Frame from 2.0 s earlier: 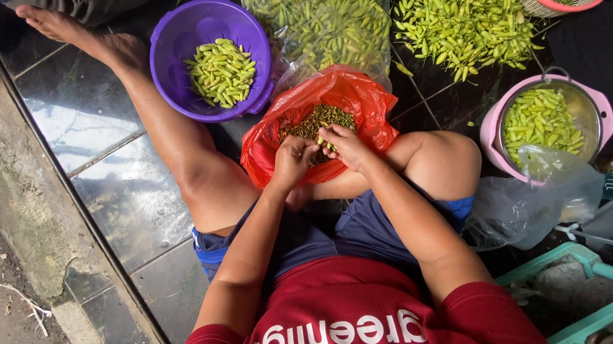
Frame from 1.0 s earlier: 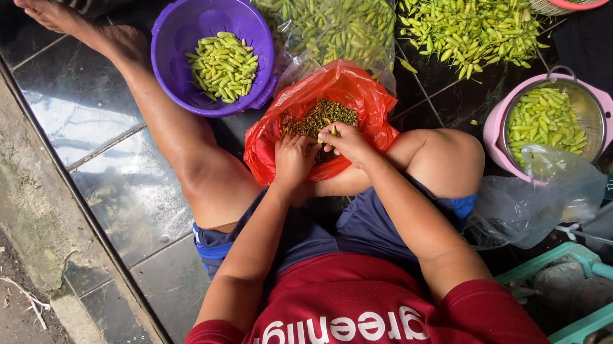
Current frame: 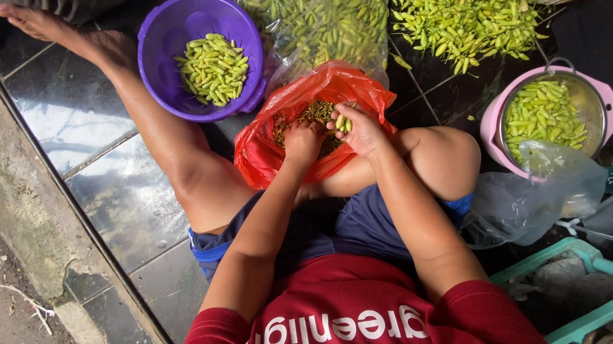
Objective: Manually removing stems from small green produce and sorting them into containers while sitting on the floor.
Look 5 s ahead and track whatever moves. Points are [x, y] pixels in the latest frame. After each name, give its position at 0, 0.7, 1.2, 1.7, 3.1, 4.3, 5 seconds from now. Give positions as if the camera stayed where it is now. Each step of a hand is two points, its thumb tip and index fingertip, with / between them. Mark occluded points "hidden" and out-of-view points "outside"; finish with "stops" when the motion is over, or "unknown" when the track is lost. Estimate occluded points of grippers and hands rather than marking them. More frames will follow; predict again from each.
small handful of green chilies: [343, 123] [347, 125] [339, 130] [323, 138] [343, 128] [328, 132] [339, 127]
left hand: [325, 138]/[315, 131] [315, 131]/[312, 127] [312, 136]/[305, 130] [309, 141]/[304, 141] [319, 149]/[310, 145] [316, 147]/[315, 146] [268, 128]/[266, 128]
right hand: [339, 106]/[340, 106] [336, 114]/[336, 113] [328, 122]/[328, 117] [311, 144]/[307, 137] [327, 125]/[328, 120] [321, 129]/[324, 130] [330, 112]/[333, 118]

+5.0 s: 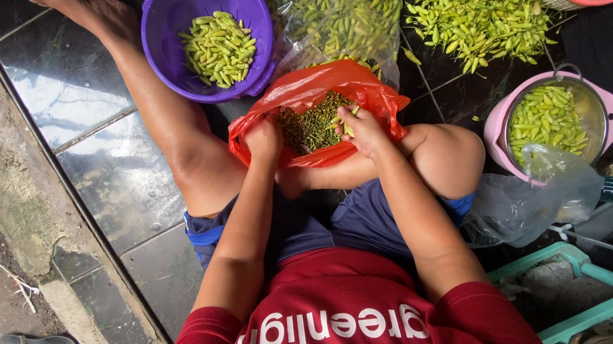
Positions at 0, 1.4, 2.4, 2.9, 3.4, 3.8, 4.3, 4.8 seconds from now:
small handful of green chilies: [347, 121] [325, 132] [324, 138] [378, 108] [359, 122] [347, 116] [349, 119] [357, 116]
left hand: [273, 117]/[271, 117] [314, 146]/[309, 141] [306, 135]/[305, 142] [326, 122]/[324, 120] [331, 123]/[324, 120] [329, 124]/[324, 123] [325, 122]/[326, 122] [325, 135]/[318, 131]
right hand: [339, 106]/[342, 112] [312, 136]/[313, 130] [316, 143]/[315, 137] [378, 94]/[372, 93] [349, 102]/[349, 105] [335, 119]/[334, 115] [340, 111]/[336, 110] [360, 94]/[353, 96]

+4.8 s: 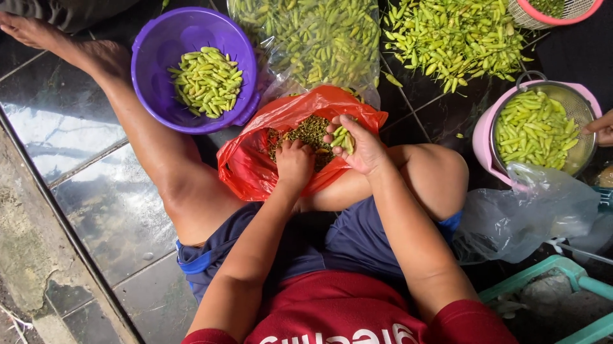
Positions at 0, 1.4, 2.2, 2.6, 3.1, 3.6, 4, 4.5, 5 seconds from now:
small handful of green chilies: [342, 139] [339, 140] [332, 147] [316, 152] [330, 148] [337, 143] [323, 144] [316, 152] [290, 149]
left hand: [314, 156]/[307, 152] [295, 147]/[290, 144] [292, 130]/[290, 126] [300, 148]/[299, 148] [299, 160]/[297, 154] [297, 140]/[293, 135] [295, 141]/[294, 143] [298, 149]/[298, 153] [285, 146]/[286, 151]
right hand: [344, 117]/[337, 119] [339, 115]/[332, 126] [327, 124]/[322, 132] [302, 152]/[303, 146] [318, 137]/[313, 131] [330, 131]/[327, 127] [306, 150]/[307, 143] [302, 157]/[302, 152] [279, 138]/[274, 137]

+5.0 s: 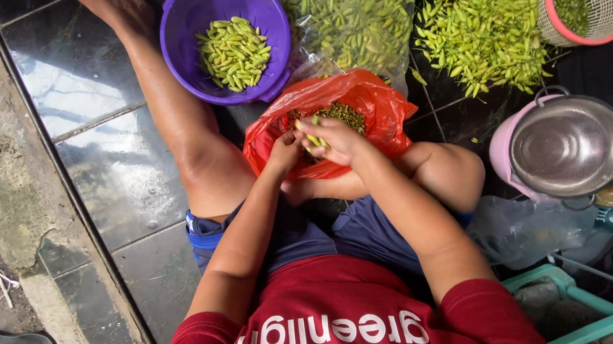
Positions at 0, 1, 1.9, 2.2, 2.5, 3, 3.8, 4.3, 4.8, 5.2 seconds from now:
red plastic bag: [329, 123] [333, 132] [332, 130] [333, 129] [331, 129] [326, 128] [323, 142] stops
left hand: [304, 134]/[304, 139] [300, 135]/[303, 123] [313, 159]/[308, 137] [313, 160]/[310, 141] [314, 157]/[310, 138] [314, 171]/[313, 151] [310, 173]/[317, 151] [315, 175]/[319, 152] [316, 175]/[318, 152] [327, 178]/[323, 151]
right hand: [303, 124]/[298, 123] [352, 162]/[357, 155] [355, 142]/[349, 134] [355, 156]/[347, 145] [457, 80]/[459, 70] [364, 42]/[365, 41] [311, 81]/[325, 27] [318, 78]/[322, 46] [336, 62]/[336, 35] [345, 43]/[371, 24]

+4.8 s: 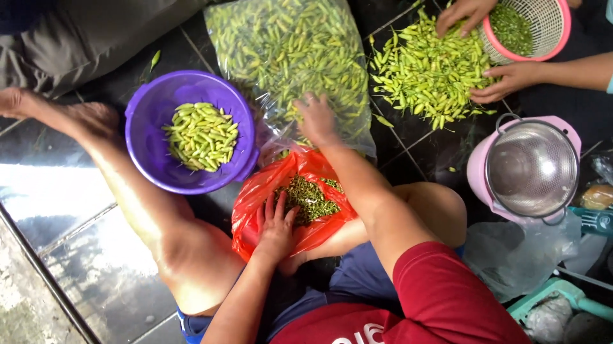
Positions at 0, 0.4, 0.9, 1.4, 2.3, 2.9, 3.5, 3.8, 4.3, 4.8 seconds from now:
bunch of green chilies with stems: hidden [319, 103] [340, 176] [294, 201] [317, 202] stops
bunch of green chilies with stems: hidden hidden hidden hidden hidden hidden hidden hidden [295, 95] [309, 118]
left hand: [299, 231]/[298, 208] [310, 232]/[302, 207] [294, 172]/[294, 167] [259, 174]/[283, 171] [303, 205]/[297, 194] [300, 210]/[297, 197] [302, 211]/[297, 201] [301, 206]/[297, 196] [298, 205]/[295, 192] [296, 199]/[292, 189]
right hand: [301, 123]/[296, 102] [301, 110]/[323, 90] [329, 149]/[329, 154] [281, 197]/[285, 174] [315, 107]/[332, 82] [280, 89]/[298, 54] [280, 123]/[280, 83] [282, 126]/[284, 92] [299, 108]/[304, 82] [322, 103]/[324, 102]

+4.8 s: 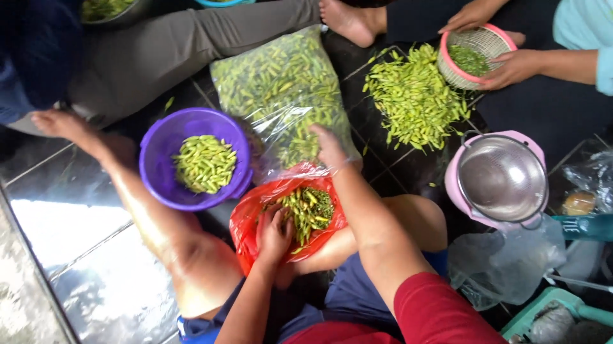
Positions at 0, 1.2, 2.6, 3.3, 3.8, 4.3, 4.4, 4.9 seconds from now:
red plastic bag: [288, 216] [288, 216] [296, 202] [307, 191] [317, 193] stops
clear plastic bag of green chilies: [284, 103] [292, 101] [295, 124] stops
bunch of green chilies with stems: [304, 145] [309, 157] [284, 207] [305, 200] stops
left hand: [293, 219]/[289, 209] [298, 112]/[303, 113] [268, 204]/[266, 184] [262, 191]/[229, 153] [144, 138]/[131, 144] [255, 226]/[244, 220] [341, 220]/[347, 209] [319, 229]/[316, 224]
right hand: [314, 129]/[316, 129] [306, 162]/[313, 147] [296, 239]/[283, 211] [327, 203]/[325, 185] [334, 210]/[327, 192] [330, 218]/[328, 206] [333, 219]/[335, 208] [340, 192]/[340, 187]

